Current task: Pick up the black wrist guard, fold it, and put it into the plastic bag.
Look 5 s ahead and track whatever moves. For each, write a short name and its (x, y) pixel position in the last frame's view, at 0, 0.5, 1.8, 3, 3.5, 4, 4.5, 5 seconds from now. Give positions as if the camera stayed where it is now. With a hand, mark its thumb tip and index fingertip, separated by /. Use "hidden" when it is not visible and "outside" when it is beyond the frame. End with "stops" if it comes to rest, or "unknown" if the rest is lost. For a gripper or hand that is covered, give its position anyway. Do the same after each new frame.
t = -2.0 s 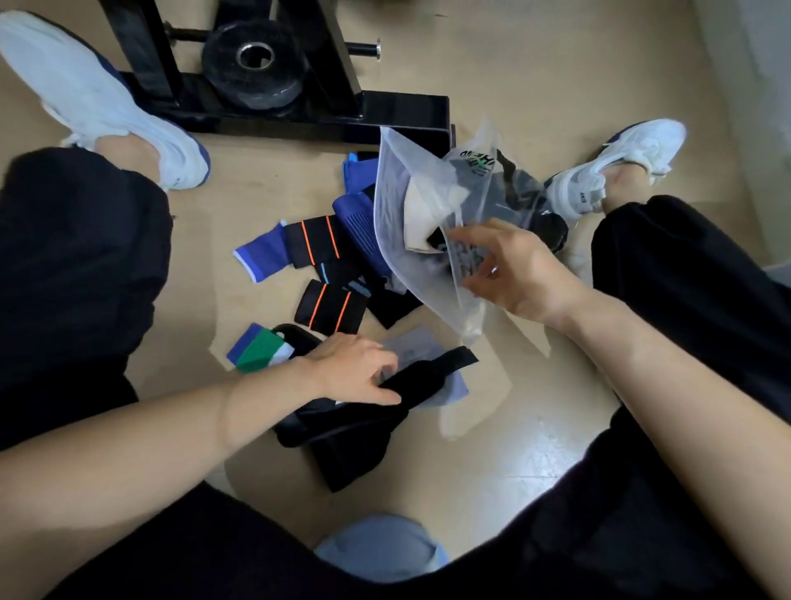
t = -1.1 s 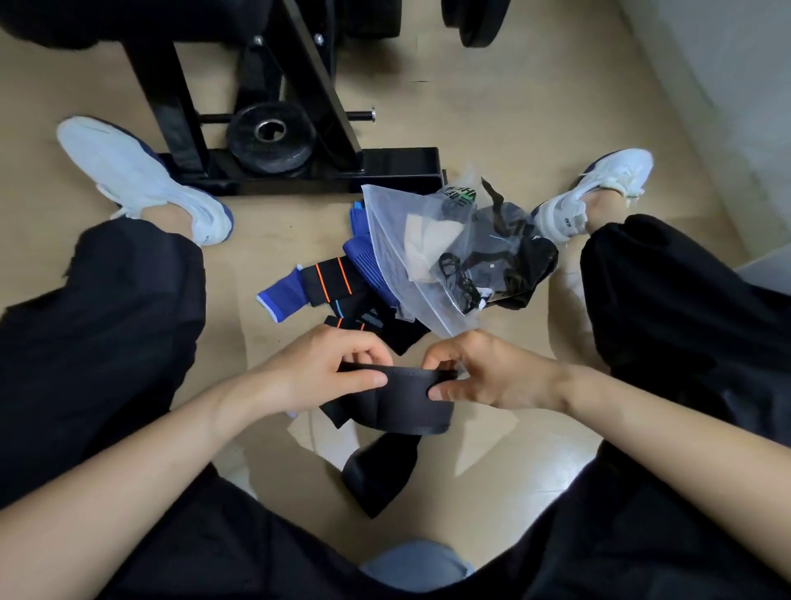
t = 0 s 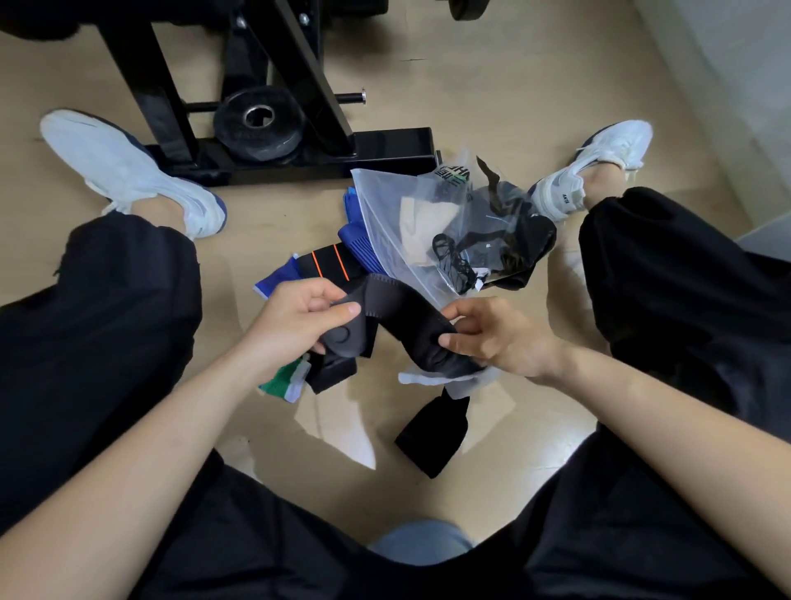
black wrist guard with strap: (395, 309) (407, 300) (441, 281) (329, 259) (340, 274) (358, 262) (380, 270) (399, 312)
light gray fabric sleeve: (451, 380) (431, 393) (442, 361) (386, 355) (486, 418) stops
left hand: (355, 306)/(347, 311) (399, 339)/(419, 328) (348, 359)/(356, 343) (340, 280)/(328, 291) (335, 280)/(335, 288) (359, 284)/(350, 280) (380, 294)/(372, 276) (362, 309)/(384, 297)
right hand: (441, 341)/(440, 336) (410, 330)/(417, 334) (453, 297)/(462, 297) (408, 352)/(409, 349) (419, 357)/(419, 341) (417, 327)/(412, 314) (399, 312)/(401, 289) (429, 280)/(430, 287)

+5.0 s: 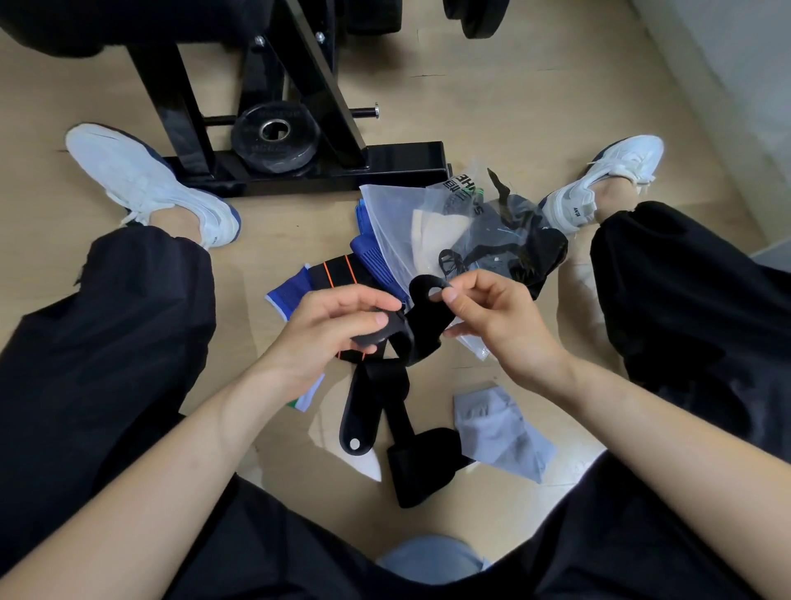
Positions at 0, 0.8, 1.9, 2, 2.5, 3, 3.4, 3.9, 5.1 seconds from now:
black wrist guard with strap: (414, 324) (410, 337) (426, 328) (420, 328) (400, 325) (406, 328) (418, 327) (367, 310) (482, 241)
translucent plastic zip bag: (435, 241) (435, 241) (435, 241) (435, 241) (435, 241) (435, 241) (435, 241) (435, 241) (468, 224)
left hand: (378, 321)/(400, 309) (406, 322)/(399, 322) (415, 334)/(408, 330) (409, 328)/(405, 323) (379, 297)/(395, 301) (401, 318)/(399, 298) (420, 346)/(426, 309) (372, 323)/(377, 282) (481, 243)/(482, 213)
right hand: (445, 293)/(445, 299) (445, 291)/(443, 298) (465, 281)/(468, 274) (456, 291)/(457, 284) (418, 346)/(409, 328) (429, 327)/(427, 280) (433, 322)/(431, 300) (430, 302)/(416, 271) (511, 228)/(507, 176)

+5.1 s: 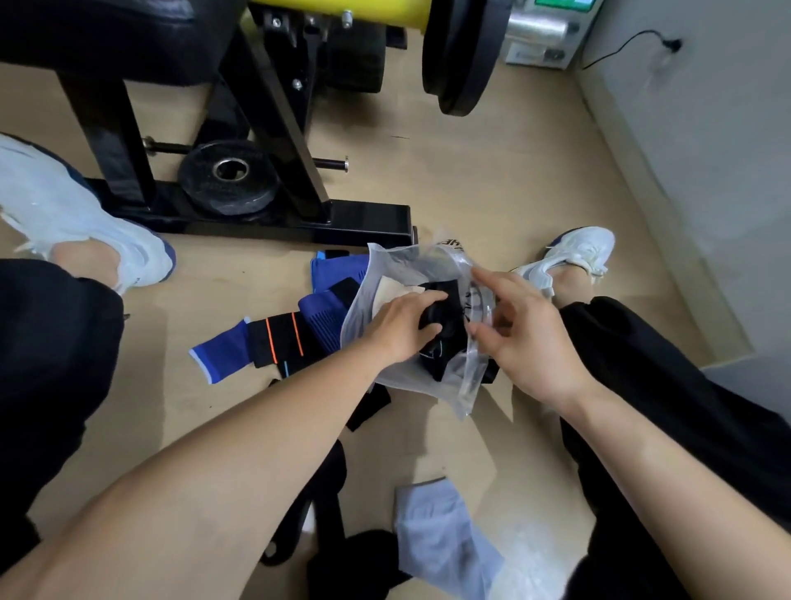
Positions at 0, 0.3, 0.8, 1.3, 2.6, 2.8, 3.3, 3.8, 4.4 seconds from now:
black wrist guard with strap: (441, 322) (439, 324) (448, 325) (434, 336) (456, 342) (456, 342) (456, 342) hidden hidden
black wrist guard with strap: (319, 489) (319, 489) (319, 489) (319, 489) (328, 447) (322, 430) (331, 392) (341, 351) (335, 355)
translucent plastic zip bag: (426, 319) (427, 320) (424, 318) (416, 327) (394, 339) stops
left hand: (440, 323)/(443, 290) (423, 331)/(434, 310) (439, 341)/(451, 310) (431, 347)/(432, 324) (325, 425)/(328, 418) (322, 407)/(321, 410) (305, 435)/(287, 426) (250, 363)/(243, 375) (287, 359)/(287, 348)
right hand: (473, 323)/(472, 267) (472, 324)/(470, 267) (479, 326)/(470, 269) (460, 347)/(445, 298) (343, 511)/(340, 399) (361, 464)/(336, 402) (411, 374)/(408, 373) (469, 348)/(471, 343) (401, 366)/(397, 347)

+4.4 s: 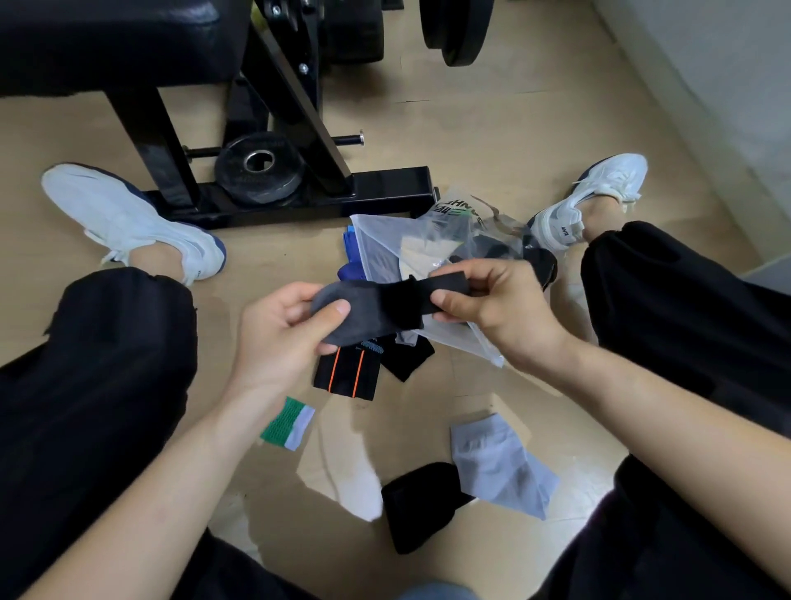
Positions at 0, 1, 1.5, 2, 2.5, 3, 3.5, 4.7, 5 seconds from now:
black wrist guard with strap: (377, 309) (401, 345) (412, 340) (411, 345) (382, 331) (390, 347) (400, 353) (467, 264) (468, 272)
translucent plastic zip bag: (430, 262) (430, 262) (430, 262) (430, 262) (430, 262) (430, 262) (430, 262) (449, 258) (447, 259)
left hand: (337, 306)/(336, 296) (386, 336)/(381, 293) (398, 354)/(396, 336) (392, 360)/(403, 321) (380, 321)/(374, 298) (388, 350)/(378, 314) (393, 363)/(409, 328) (449, 287)/(451, 256) (462, 297)/(462, 276)
right hand: (436, 300)/(431, 284) (416, 322)/(414, 318) (441, 289)/(444, 278) (438, 295)/(442, 282) (405, 347)/(398, 334) (417, 316)/(412, 285) (420, 314)/(418, 304) (504, 245)/(485, 199) (502, 249)/(481, 201)

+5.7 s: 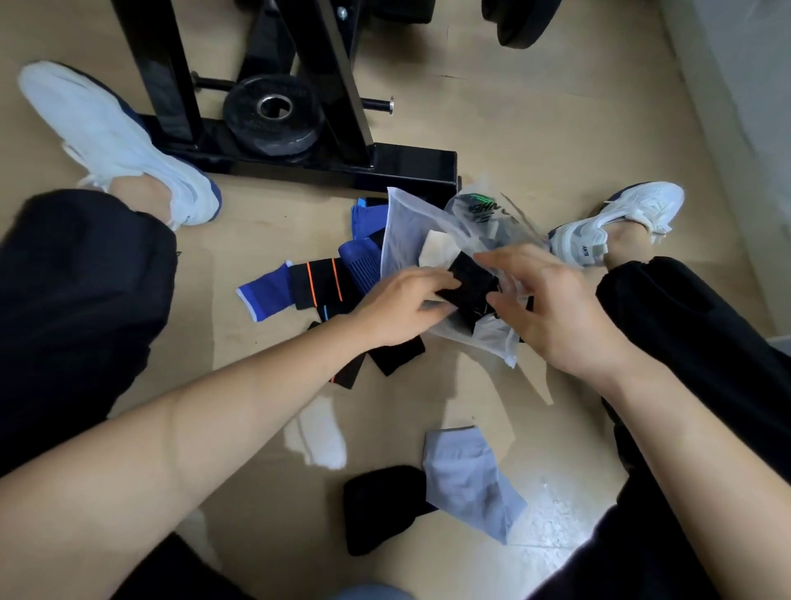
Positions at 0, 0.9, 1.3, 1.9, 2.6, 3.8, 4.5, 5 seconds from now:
black wristband with orange stripes: (344, 369) (336, 370) (387, 367) (392, 338) (405, 343) (410, 301) (500, 267) (494, 266)
translucent plastic zip bag: (447, 272) (447, 267) (456, 266) (456, 266) (456, 266) (458, 271) (483, 260) (466, 267)
left hand: (450, 304)/(458, 282) (330, 367)/(325, 358) (365, 355)/(366, 344) (370, 331)/(360, 313) (382, 340)/(403, 314) (393, 324)/(423, 278) (470, 279)/(489, 246) (487, 282)/(482, 251)
right hand: (493, 296)/(479, 256) (442, 334)/(433, 315) (392, 371)/(394, 330) (409, 336)/(424, 320) (410, 334)/(414, 315) (518, 265)/(483, 256) (539, 259)/(535, 201) (524, 277)/(514, 216)

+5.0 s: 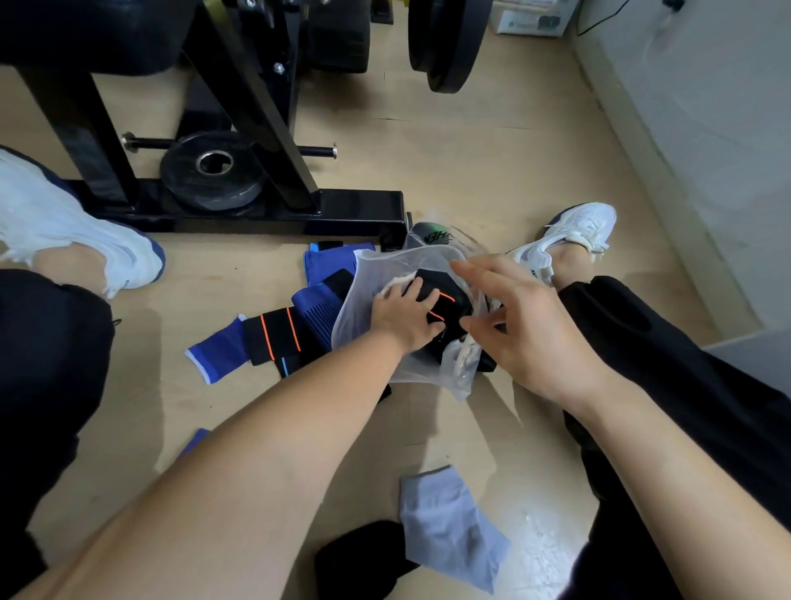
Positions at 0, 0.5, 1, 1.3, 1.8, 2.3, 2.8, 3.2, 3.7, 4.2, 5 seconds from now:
black wristband with orange stripes: (442, 306) (412, 339) (412, 339) (412, 339) (412, 339) (412, 339) (412, 339) (412, 339) (412, 339) (412, 339) hidden
black wristband with orange stripes: (277, 334) (277, 334) (280, 336) (262, 349) (339, 371) (346, 380) (354, 385) (352, 386) (336, 384) (354, 355) (434, 306)
translucent plastic zip bag: (414, 312) (406, 314) (398, 316) (394, 314) (403, 298) (403, 298) (403, 298) (403, 298) (403, 298) (402, 316) (411, 312)
left hand: (444, 317)/(436, 285) (319, 349)/(321, 354) (282, 338)/(270, 319) (251, 349)/(242, 349) (316, 377)/(325, 366) (324, 392)/(316, 361) (319, 390)/(341, 359) (340, 412)/(356, 371) (338, 416)/(348, 357) (327, 396)/(360, 360) (424, 318)/(439, 287)
right hand: (469, 318)/(451, 260) (440, 340)/(425, 297) (431, 344)/(415, 314) (420, 343)/(405, 323) (369, 383)/(371, 333) (369, 378)/(379, 351) (349, 400)/(378, 362) (360, 389)/(376, 357) (363, 391)/(360, 363) (445, 341)/(418, 308) (468, 310)/(454, 257)

